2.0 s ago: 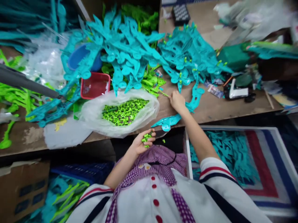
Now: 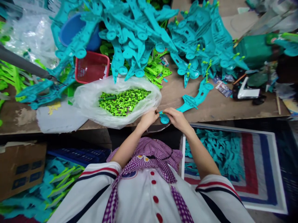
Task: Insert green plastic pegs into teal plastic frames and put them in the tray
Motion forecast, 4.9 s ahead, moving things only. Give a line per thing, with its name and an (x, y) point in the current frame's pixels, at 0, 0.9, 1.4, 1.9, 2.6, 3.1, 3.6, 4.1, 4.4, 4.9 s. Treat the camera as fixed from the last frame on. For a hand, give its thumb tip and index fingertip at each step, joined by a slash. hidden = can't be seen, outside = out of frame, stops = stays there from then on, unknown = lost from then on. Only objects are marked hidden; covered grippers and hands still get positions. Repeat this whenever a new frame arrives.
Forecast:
teal plastic frame: (188, 104) (188, 104) (188, 104) (188, 105) (192, 102) (185, 109) (183, 111) stops
handful of green pegs: hidden hidden hidden (149, 113) (173, 105) hidden hidden hidden hidden hidden
left hand: (159, 114)/(159, 114) (160, 115)/(159, 114) (160, 114)/(158, 115) (156, 105)/(156, 107) (179, 99)/(181, 97) (181, 109)/(183, 108) (177, 114)/(180, 109) stops
right hand: (166, 114)/(161, 113) (165, 115)/(160, 115) (163, 116)/(158, 114) (163, 118)/(161, 108) (210, 94)/(208, 92) (197, 106)/(193, 106) (211, 89)/(208, 90) (203, 90)/(201, 90) (199, 90)/(198, 91) (199, 115)/(197, 103)

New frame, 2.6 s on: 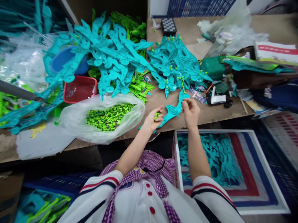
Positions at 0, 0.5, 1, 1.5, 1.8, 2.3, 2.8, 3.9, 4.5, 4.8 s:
teal plastic frame: (172, 111) (169, 118) (168, 120) (168, 121) (167, 122) (167, 121) (183, 133) hidden hidden hidden
handful of green pegs: (157, 116) hidden hidden hidden hidden hidden hidden (129, 143) (133, 148) (134, 141)
thin green plastic sprue: (183, 84) (183, 84) (183, 84) (183, 84) (183, 84) (183, 84) (183, 84) (183, 88) outside hidden
left hand: (161, 110)/(163, 109) (165, 119)/(168, 117) (163, 124)/(166, 119) (163, 125)/(165, 119) (162, 125)/(165, 119) (162, 125)/(166, 121) (166, 126)/(177, 120) (138, 138)/(139, 138) (137, 142)/(139, 137) (136, 136)/(139, 130)
right hand: (184, 104)/(183, 102) (178, 114)/(176, 115) (187, 99)/(186, 100) (182, 100)/(180, 101) (180, 101)/(179, 102) (182, 122)/(179, 112) (199, 126)/(196, 123) (186, 89)/(184, 90) outside/(271, 10) (148, 122)/(144, 119)

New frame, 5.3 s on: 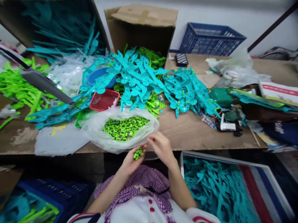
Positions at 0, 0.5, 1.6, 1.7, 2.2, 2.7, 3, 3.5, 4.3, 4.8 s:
teal plastic frame: hidden hidden (160, 80) (160, 83) (192, 130) (182, 133) stops
handful of green pegs: (138, 154) (129, 166) (150, 129) (147, 130) (149, 158) (145, 152) (146, 152) (146, 149) hidden hidden
left hand: (140, 147)/(143, 143) (131, 155)/(135, 161) (156, 121)/(158, 120) (153, 116)/(155, 116) (157, 146)/(158, 151) (146, 146)/(149, 142) (147, 143)/(151, 141) (149, 143)/(151, 142) (154, 139)/(154, 135) (155, 139)/(153, 134)
right hand: (148, 139)/(145, 138) (157, 86)/(161, 80) (162, 88)/(161, 87) (167, 84)/(166, 81) (184, 161)/(184, 157) (169, 149)/(170, 145) (148, 148)/(146, 148) (158, 136)/(159, 135) (162, 135)/(161, 135) (159, 136)/(159, 136)

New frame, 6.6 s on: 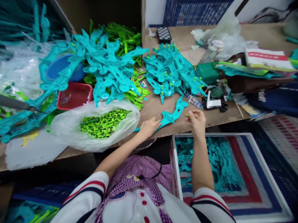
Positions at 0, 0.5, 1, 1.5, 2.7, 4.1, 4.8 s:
teal plastic frame: (168, 118) (167, 122) (165, 125) (165, 125) (200, 56) hidden hidden
handful of green pegs: hidden hidden hidden hidden (129, 145) (122, 156) (137, 129)
left hand: (161, 124)/(160, 122) (166, 124)/(167, 122) (161, 129)/(163, 126) (161, 129)/(163, 125) (132, 133)/(138, 136) (124, 146)/(127, 151) (138, 123)/(137, 120)
right hand: (188, 109)/(191, 110) (187, 107)/(186, 104) (184, 107)/(182, 107) (181, 108)/(179, 108) (197, 71)/(205, 70) unknown

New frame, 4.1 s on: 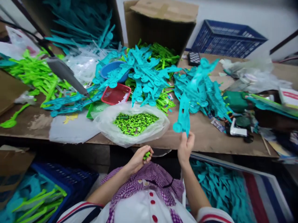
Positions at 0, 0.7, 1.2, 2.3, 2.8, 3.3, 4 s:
handful of green pegs: (147, 155) (162, 135) (150, 141) (156, 141) (156, 142) (154, 141) (156, 147)
left hand: (151, 146)/(152, 152) (164, 130)/(164, 127) (158, 139)/(158, 137) (161, 142)/(161, 140) (161, 142)/(161, 140) (159, 142)/(159, 140) (155, 141)/(163, 141)

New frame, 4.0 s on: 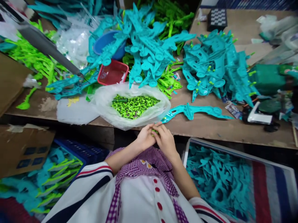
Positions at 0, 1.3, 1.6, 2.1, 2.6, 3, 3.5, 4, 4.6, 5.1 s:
teal plastic frame: (189, 111) hidden (192, 109) (181, 116) (180, 115) (181, 115) (195, 122) (258, 33) hidden hidden
handful of green pegs: (154, 132) hidden hidden hidden hidden hidden hidden (161, 134) (140, 138) (127, 141)
right hand: (153, 133)/(151, 129) (200, 121)/(200, 116) (223, 131)/(221, 127) (223, 122)/(220, 120) (219, 123)/(214, 121) (217, 126)/(213, 124) (223, 141)/(233, 130) (245, 71)/(261, 73) (142, 91)/(138, 83) (112, 57)/(106, 56)

